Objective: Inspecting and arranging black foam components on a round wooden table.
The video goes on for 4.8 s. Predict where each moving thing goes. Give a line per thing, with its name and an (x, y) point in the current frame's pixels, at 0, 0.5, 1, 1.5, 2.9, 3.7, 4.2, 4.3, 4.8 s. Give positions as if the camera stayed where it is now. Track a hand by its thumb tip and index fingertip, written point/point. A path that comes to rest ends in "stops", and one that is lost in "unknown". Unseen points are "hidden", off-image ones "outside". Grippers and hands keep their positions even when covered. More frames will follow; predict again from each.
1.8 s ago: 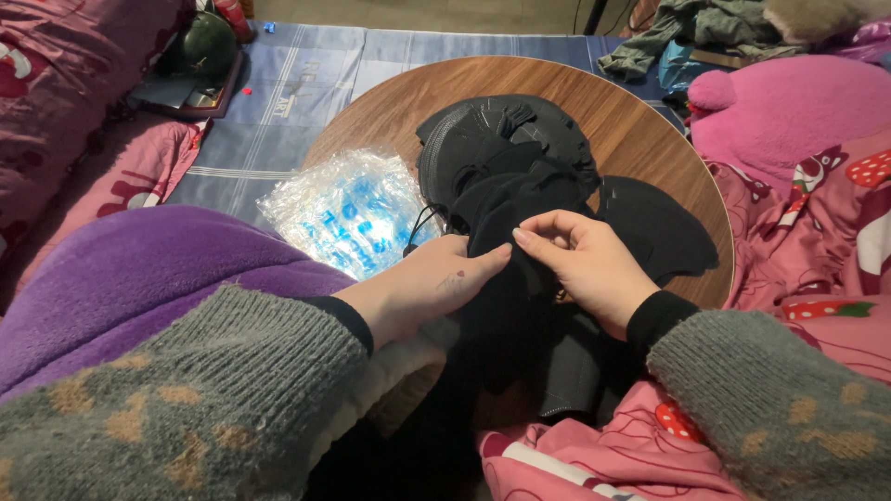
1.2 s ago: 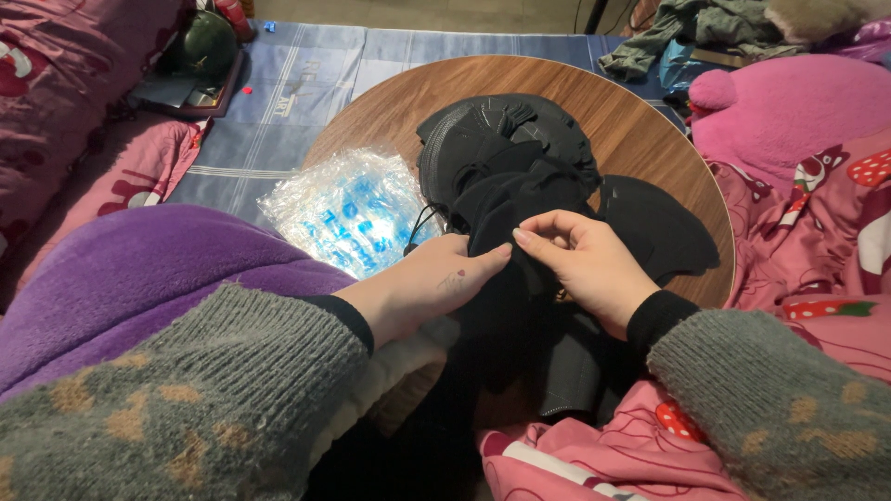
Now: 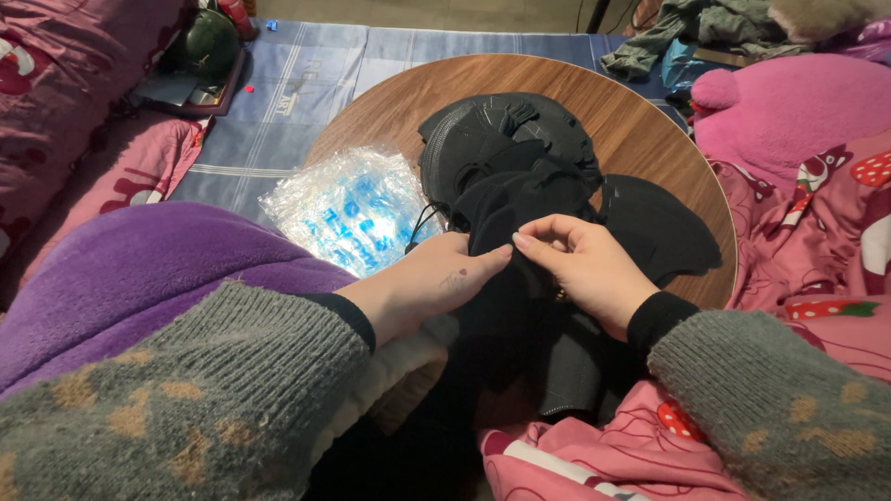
left hand: (536, 241)/(494, 257) (536, 242)/(494, 258) (534, 242)/(489, 262) (525, 239)/(476, 259) (525, 245)/(477, 259) (517, 242)/(470, 261) stops
right hand: (527, 243)/(523, 239) (525, 244)/(521, 239) (523, 247)/(519, 243) (522, 256)/(517, 252) (520, 258)/(514, 255) (516, 265)/(510, 263) stops

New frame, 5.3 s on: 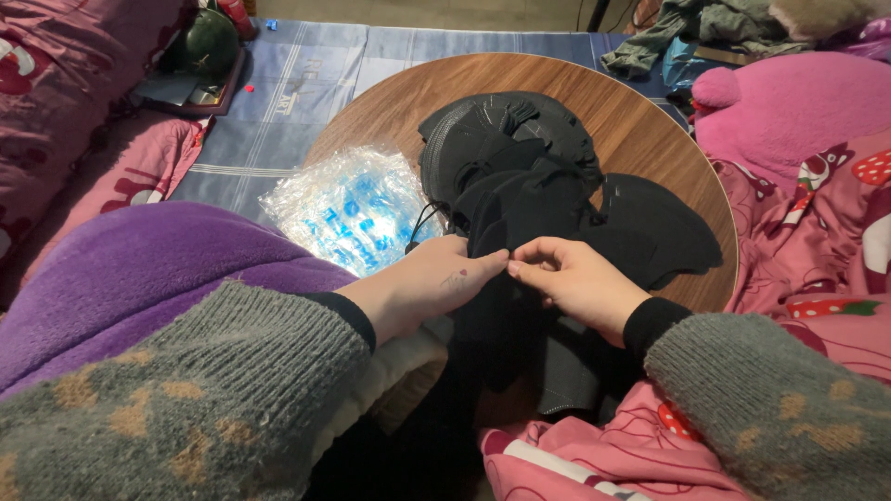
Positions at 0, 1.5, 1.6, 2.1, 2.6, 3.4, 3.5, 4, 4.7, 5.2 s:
stack of black foam pieces: (498, 277) (495, 278) (495, 279) (495, 283) (496, 281) (513, 236) (516, 230) stops
left hand: (522, 245)/(469, 260) (520, 247)/(466, 266) (521, 248)/(466, 267) (523, 250)/(466, 265) (523, 248)/(471, 266) (530, 204)/(518, 227) (530, 199)/(518, 218) (499, 140)/(511, 208) (541, 216)/(528, 225) (539, 221)/(527, 228)
right hand: (516, 268)/(509, 266) (513, 275)/(508, 276) (512, 276)/(508, 277) (511, 281)/(506, 281) (515, 281)/(508, 281) (534, 210)/(538, 204) (537, 200)/(541, 194) (547, 176)/(551, 172) (543, 184)/(547, 180) (541, 187)/(544, 182)

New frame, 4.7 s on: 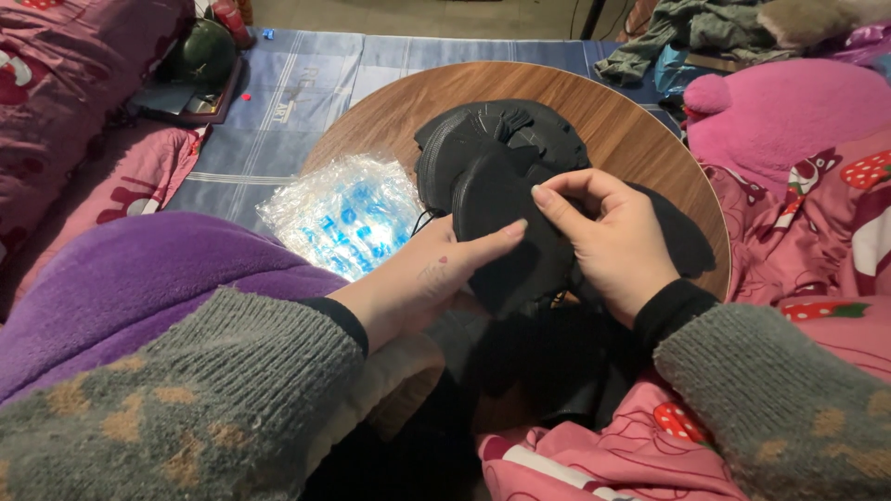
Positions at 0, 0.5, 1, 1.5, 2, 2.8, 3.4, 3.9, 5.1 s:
stack of black foam pieces: (510, 234) (510, 234) (506, 241) (499, 237) (498, 247) (498, 256) (500, 269) (501, 264) (454, 210)
left hand: (537, 223)/(524, 231) (535, 228)/(524, 234) (531, 219)/(534, 238) (527, 223)/(516, 255) (528, 224)/(516, 260) (518, 235)/(509, 273) (528, 238)/(509, 274) (523, 229)/(507, 262) (455, 171)/(459, 199)
right hand: (538, 191)/(543, 186) (536, 194)/(540, 189) (523, 197)/(518, 176) (518, 201)/(515, 176) (507, 213)/(505, 160) (501, 233)/(496, 176) (508, 244)/(503, 197) (509, 250)/(512, 216) (587, 256)/(599, 237)

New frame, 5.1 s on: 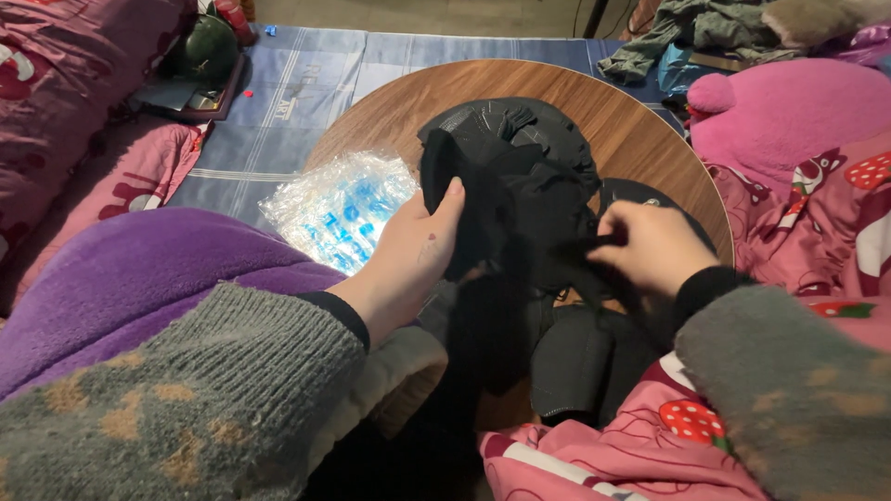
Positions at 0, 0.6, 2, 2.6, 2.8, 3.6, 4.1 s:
stack of black foam pieces: (459, 206) (489, 209) (472, 202) (475, 203) (475, 204) (476, 219) (478, 220)
black foam piece: (585, 267) (547, 246) (550, 197) (545, 210) (543, 211) (534, 228) (534, 230)
left hand: (461, 167)/(464, 195) (505, 207)/(499, 234) (477, 167)/(503, 200) (503, 164)/(493, 203) (503, 171)/(498, 205) (510, 184)/(497, 219) (510, 187)/(498, 220)
right hand: (591, 254)/(603, 235) (555, 218)/(555, 205) (604, 147)/(603, 151) (576, 159)/(574, 164) (575, 163)/(573, 167) (560, 184)/(556, 189) (558, 191)/(555, 195)

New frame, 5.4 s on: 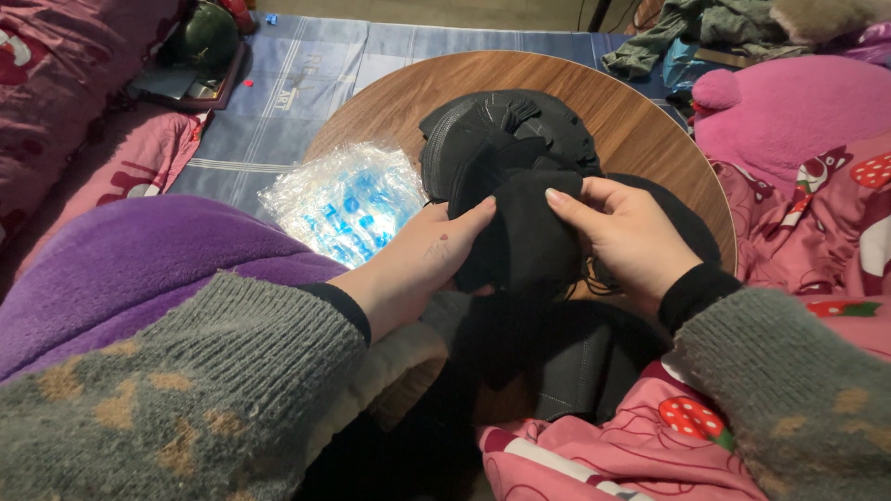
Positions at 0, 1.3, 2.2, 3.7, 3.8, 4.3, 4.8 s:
stack of black foam pieces: (482, 220) (484, 225) (483, 227) (486, 246) stops
black foam piece: (536, 232) (534, 240) (532, 243) (523, 264) stops
left hand: (517, 183)/(496, 221) (515, 190)/(501, 229) (515, 191)/(500, 228) (535, 207)/(500, 245) (531, 209)/(496, 244) (521, 210)/(487, 244) (523, 208)/(488, 245)
right hand: (542, 195)/(535, 193) (533, 211)/(527, 200) (526, 214)/(519, 204) (508, 237)/(502, 231) stops

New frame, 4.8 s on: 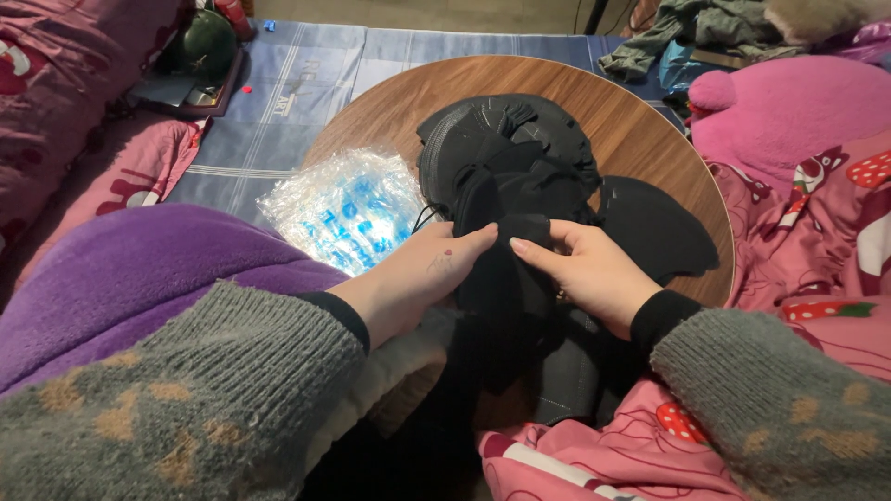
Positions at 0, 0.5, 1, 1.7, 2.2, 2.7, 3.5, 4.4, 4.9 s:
stack of black foam pieces: (486, 252) (487, 251) (486, 251) (486, 254) (486, 259) (490, 277) stops
black foam piece: (521, 270) (522, 270) (521, 269) (519, 271) (517, 275) (511, 288) stops
left hand: (519, 214)/(486, 250) (526, 213)/(491, 255) (528, 213)/(495, 252) (516, 217)/(486, 253) (517, 223)/(477, 254) (523, 239)/(470, 253) (514, 243)/(463, 254) stops
right hand: (508, 245)/(502, 236) (509, 246)/(503, 239) (507, 246)/(501, 239) (513, 251)/(507, 243) (507, 254)/(502, 249) (502, 279)/(500, 273) (506, 280)/(503, 284) (505, 283)/(506, 294) (503, 285)/(507, 300)

